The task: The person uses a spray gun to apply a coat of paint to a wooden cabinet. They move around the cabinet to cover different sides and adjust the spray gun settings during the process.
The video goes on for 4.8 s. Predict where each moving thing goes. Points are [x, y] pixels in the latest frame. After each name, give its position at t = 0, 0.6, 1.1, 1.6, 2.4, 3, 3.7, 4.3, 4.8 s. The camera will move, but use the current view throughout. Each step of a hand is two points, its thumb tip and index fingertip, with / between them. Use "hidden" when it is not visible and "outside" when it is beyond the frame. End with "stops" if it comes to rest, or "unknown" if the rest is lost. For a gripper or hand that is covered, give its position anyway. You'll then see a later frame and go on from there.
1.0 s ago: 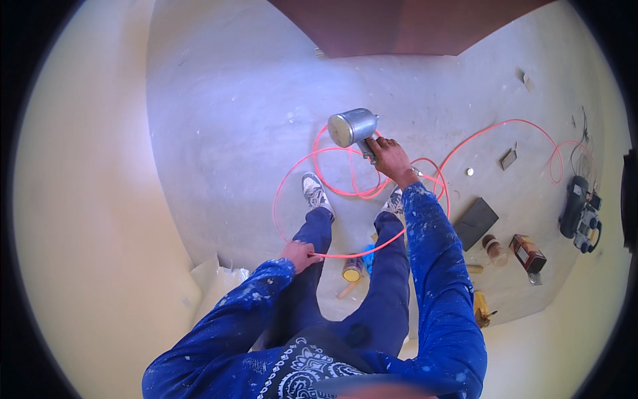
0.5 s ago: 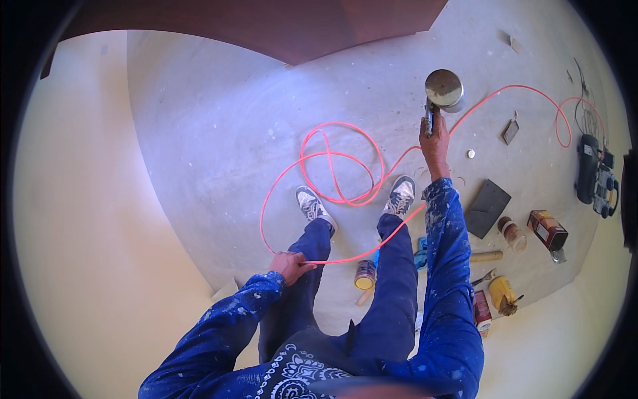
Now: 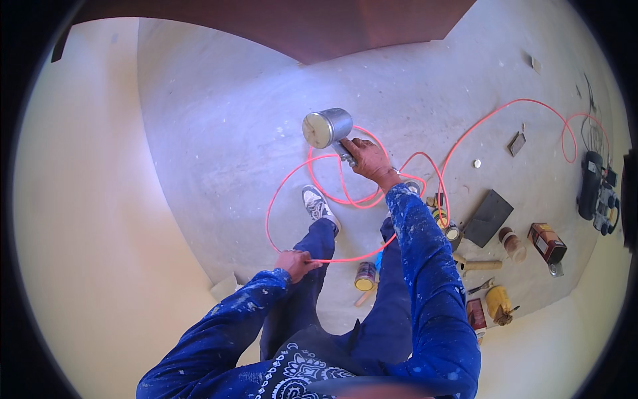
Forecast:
silver paint spray gun: [334, 132] [418, 96] [318, 133] [289, 208] [325, 190] [347, 146] [398, 311] [357, 159] [388, 161]
red air hose: [341, 260] [347, 264] [347, 263] [362, 262] [377, 283] [379, 275] [366, 273] [391, 279] [394, 276]
left hand: [320, 265]/[307, 263] [326, 268]/[312, 267] [327, 270]/[314, 269] [335, 268]/[323, 261] [350, 294]/[335, 287] [351, 286]/[338, 284] [360, 280]/[346, 277] [363, 290]/[348, 289] [365, 287]/[348, 286]
right hand: [356, 159]/[342, 138] [409, 130]/[413, 108] [349, 151]/[333, 132] [346, 220]/[316, 207] [374, 204]/[354, 191] [396, 178]/[371, 153] [450, 295]/[442, 289] [404, 175]/[382, 159] [436, 195]/[416, 174]

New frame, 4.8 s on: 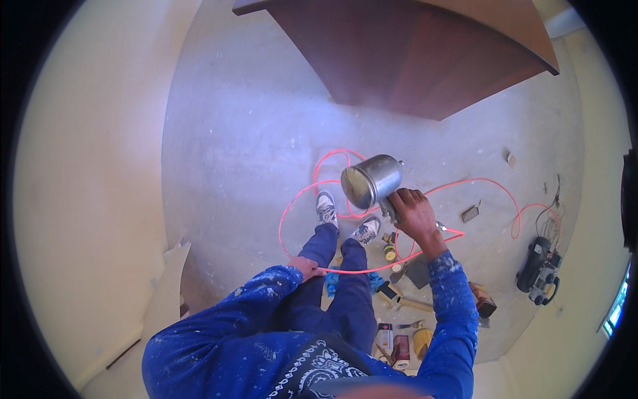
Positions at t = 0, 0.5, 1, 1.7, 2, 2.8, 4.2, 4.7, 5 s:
silver paint spray gun: [378, 183] [402, 246] [381, 196] [397, 199] [414, 258] [389, 191] [401, 195] [418, 192] [450, 245]
red air hose: [349, 272] [294, 249] [346, 263] [347, 262] [327, 260] [351, 266] [363, 266] [363, 251] [350, 237]
left hand: [326, 273]/[312, 272] [327, 265]/[314, 264] [328, 265]/[313, 264] [328, 265]/[313, 263] [329, 264]/[313, 263] [328, 267]/[314, 263] [337, 251]/[334, 247] [338, 233]/[335, 231] [341, 231]/[339, 228]
right hand: [397, 209]/[391, 193] [416, 235]/[422, 212] [403, 212]/[398, 202] [412, 219]/[411, 204] [427, 241]/[436, 216] [408, 211]/[401, 196] [421, 217]/[414, 204] [435, 220]/[433, 203] [462, 247]/[471, 225]

